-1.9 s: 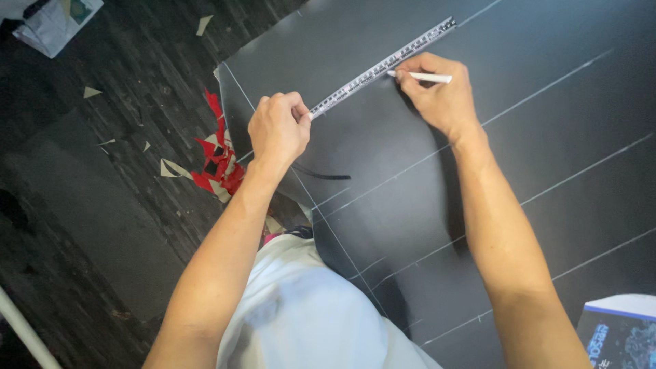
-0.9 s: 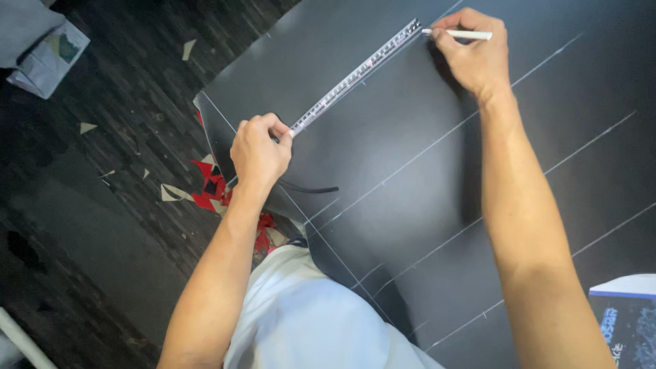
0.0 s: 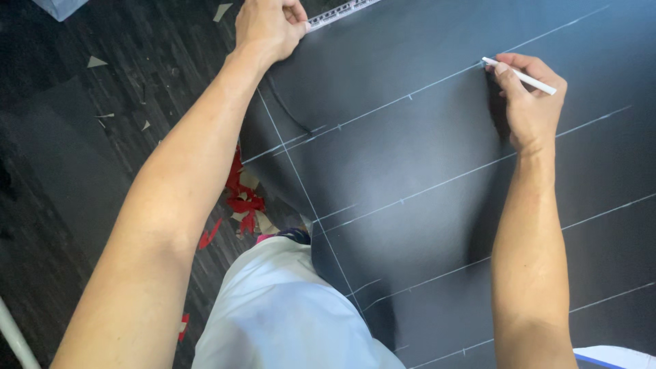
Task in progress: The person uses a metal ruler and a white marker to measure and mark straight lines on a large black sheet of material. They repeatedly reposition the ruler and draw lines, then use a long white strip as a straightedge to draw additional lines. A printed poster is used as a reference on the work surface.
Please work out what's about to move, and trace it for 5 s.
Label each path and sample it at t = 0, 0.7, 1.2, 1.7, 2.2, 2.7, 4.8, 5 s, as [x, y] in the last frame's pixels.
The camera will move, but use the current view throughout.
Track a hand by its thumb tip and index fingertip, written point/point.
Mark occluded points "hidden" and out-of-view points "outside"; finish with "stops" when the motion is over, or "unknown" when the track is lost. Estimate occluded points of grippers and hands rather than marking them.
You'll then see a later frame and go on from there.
metal tape measure: [336, 12] [341, 11] [349, 8] outside outside outside outside [396, 67]
white marker pen: [520, 76] [519, 76] [525, 69] outside outside outside [574, 6] [576, 155]
left hand: [306, 29]/[303, 22] [313, 25]/[308, 20] [310, 23]/[309, 19] [309, 24]/[310, 20] [310, 24]/[309, 20] [309, 22]/[310, 17] [310, 10]/[307, 5] [323, 111]/[322, 109]
right hand: [501, 66]/[499, 59] [498, 65]/[497, 58] [505, 56]/[506, 47] outside outside outside outside [569, 138]/[563, 129]

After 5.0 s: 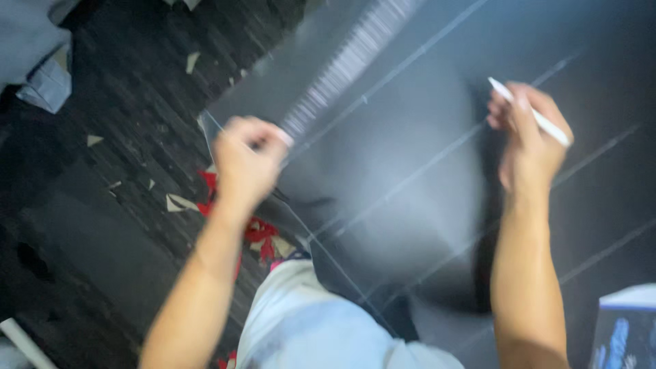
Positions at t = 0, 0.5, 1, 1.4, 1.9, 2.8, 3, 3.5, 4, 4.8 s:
metal tape measure: [333, 80] [428, 167] [431, 166] [426, 170] [427, 168] [428, 168] [430, 167] [429, 164] [430, 165] [429, 180]
white marker pen: [530, 112] [565, 259] [548, 243] [483, 176] [482, 169] [525, 145] [554, 122] [548, 119] [547, 118] [592, 145]
left hand: [280, 139]/[277, 137] [373, 204]/[370, 205] [369, 202]/[368, 203] [368, 206]/[368, 206] [368, 204]/[368, 204] [369, 206]/[367, 206] [371, 207]/[370, 207] [373, 208]/[370, 206] [375, 207]/[372, 207] [377, 218]/[374, 218]
right hand: [516, 98]/[511, 91] [553, 248]/[548, 235] [529, 234]/[523, 222] [467, 173]/[464, 163] [463, 165]/[459, 159] [507, 139]/[504, 134] [538, 118]/[533, 112] [530, 118]/[526, 113] [530, 118]/[527, 111] [558, 139]/[565, 132]

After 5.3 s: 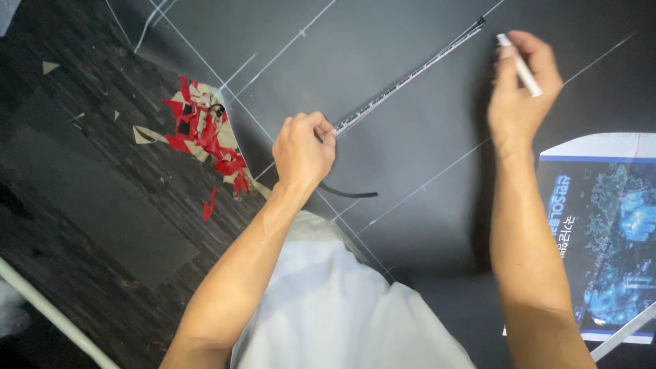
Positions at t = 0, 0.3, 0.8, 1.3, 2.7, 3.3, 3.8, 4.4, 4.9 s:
metal tape measure: [393, 89] [389, 93] [386, 92] [388, 92] [387, 88] [390, 88] [387, 89] [389, 90] [472, 163]
white marker pen: [520, 65] [444, 94] [424, 104] [442, 98] [438, 87] [512, 39] [513, 36] [519, 36] [593, 186]
left hand: [331, 134]/[327, 135] [329, 140]/[324, 140] [328, 140]/[324, 141] [329, 142]/[326, 142] [330, 141]/[325, 141] [330, 141]/[325, 142] [330, 142]/[326, 142] [330, 140]/[325, 140] [408, 196]/[406, 196]
right hand: [508, 50]/[510, 38] [429, 86]/[433, 68] [406, 99]/[406, 78] [421, 95]/[421, 80] [421, 89]/[419, 78] [491, 33]/[488, 26] [492, 32]/[488, 28] [498, 33]/[496, 29] [572, 171]/[570, 162]

